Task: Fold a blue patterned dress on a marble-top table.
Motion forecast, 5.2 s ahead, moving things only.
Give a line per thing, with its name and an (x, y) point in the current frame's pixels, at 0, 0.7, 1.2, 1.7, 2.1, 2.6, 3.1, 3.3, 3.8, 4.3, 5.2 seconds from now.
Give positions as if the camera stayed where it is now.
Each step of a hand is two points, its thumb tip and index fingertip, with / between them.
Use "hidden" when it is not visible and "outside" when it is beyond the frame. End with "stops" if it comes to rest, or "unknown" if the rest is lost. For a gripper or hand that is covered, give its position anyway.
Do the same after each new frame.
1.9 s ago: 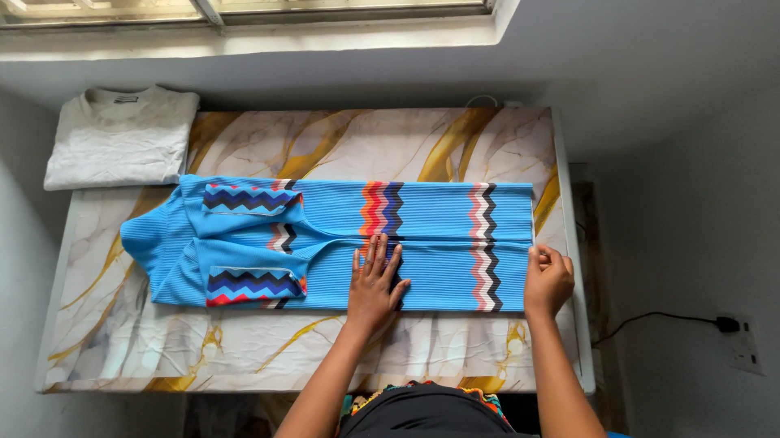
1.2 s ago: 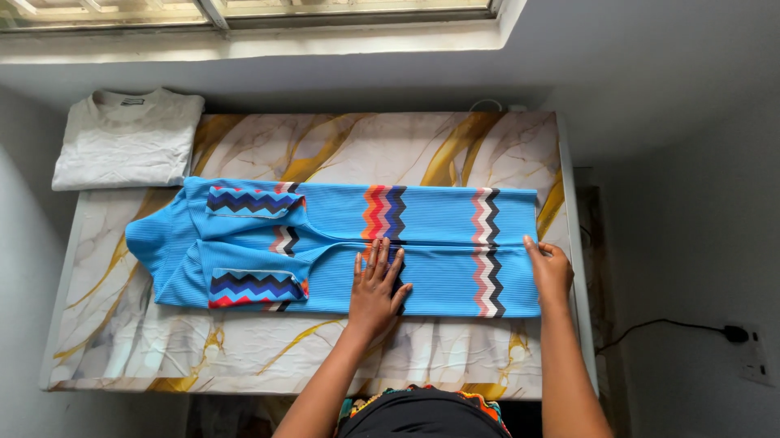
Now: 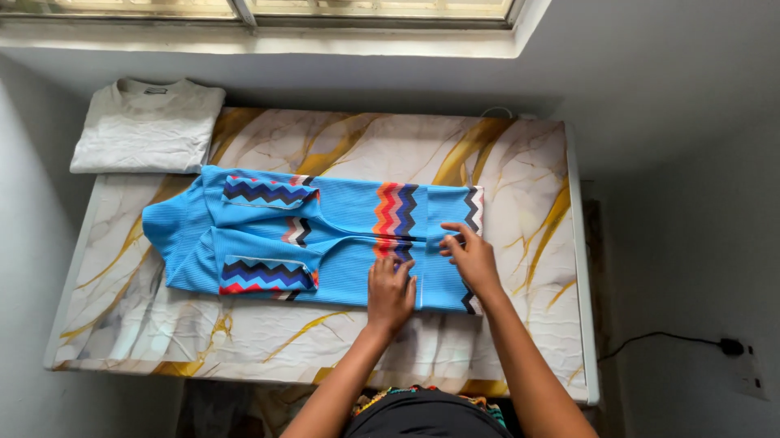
blue zigzag-patterned dress: (319, 240) (317, 242) (317, 244) (318, 242) (318, 241) (318, 244) (322, 246) (326, 249) (285, 247) (282, 238) (266, 242)
left hand: (415, 279)/(412, 262) (421, 282)/(415, 271) (429, 279)/(434, 245) (433, 278)/(435, 243) (450, 280)/(440, 244) (435, 312)/(449, 281) (427, 316)/(448, 293) (442, 329)/(443, 296) (373, 272)/(385, 263) (339, 286)/(343, 264) (322, 312)/(316, 275)
right hand: (447, 237)/(443, 226) (447, 291)/(448, 279) (443, 261)/(465, 230) (445, 221)/(470, 191) (448, 234)/(472, 204) (475, 270)/(489, 247) (473, 266)/(486, 250) (473, 262)/(484, 252) (378, 251)/(392, 232) (323, 251)/(333, 233) (371, 317)/(369, 296)

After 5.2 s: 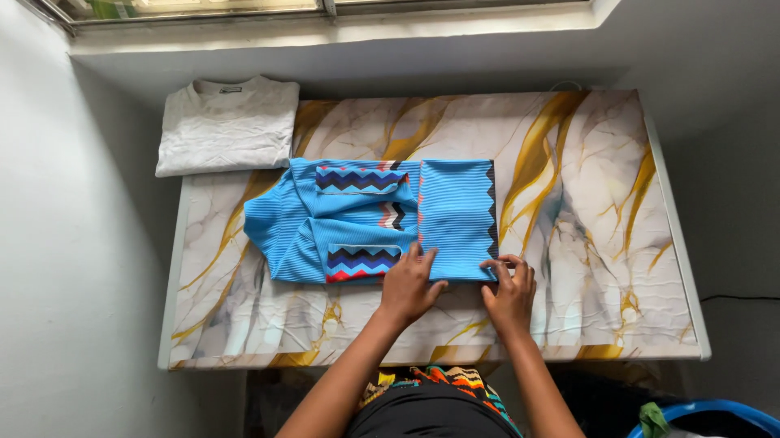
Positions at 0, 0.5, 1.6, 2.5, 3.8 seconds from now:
left hand: (443, 285)/(435, 249) (425, 280)/(430, 274) (441, 260)/(432, 252) (441, 199)/(437, 169) (419, 250)/(417, 218)
right hand: (486, 287)/(485, 266) (464, 295)/(469, 276) (478, 252)/(483, 236) (448, 185)/(458, 158) (447, 242)/(454, 211)

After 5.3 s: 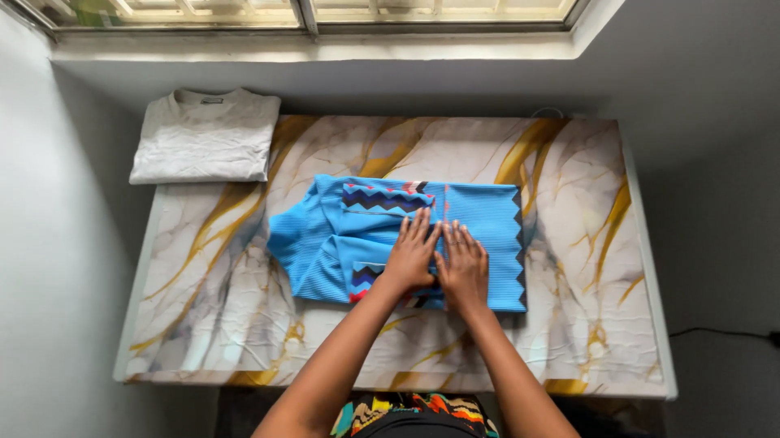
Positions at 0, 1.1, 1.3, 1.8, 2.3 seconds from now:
blue zigzag-patterned dress: (400, 242) (417, 241) (418, 243) stops
left hand: (433, 270)/(439, 220) (459, 270)/(453, 236) (461, 271)/(453, 238) (474, 268)/(464, 240) (470, 237)/(450, 222)
right hand: (436, 254)/(448, 225) (462, 251)/(467, 226) (463, 252)/(467, 227) (533, 249)/(549, 227) (537, 238)/(548, 224)

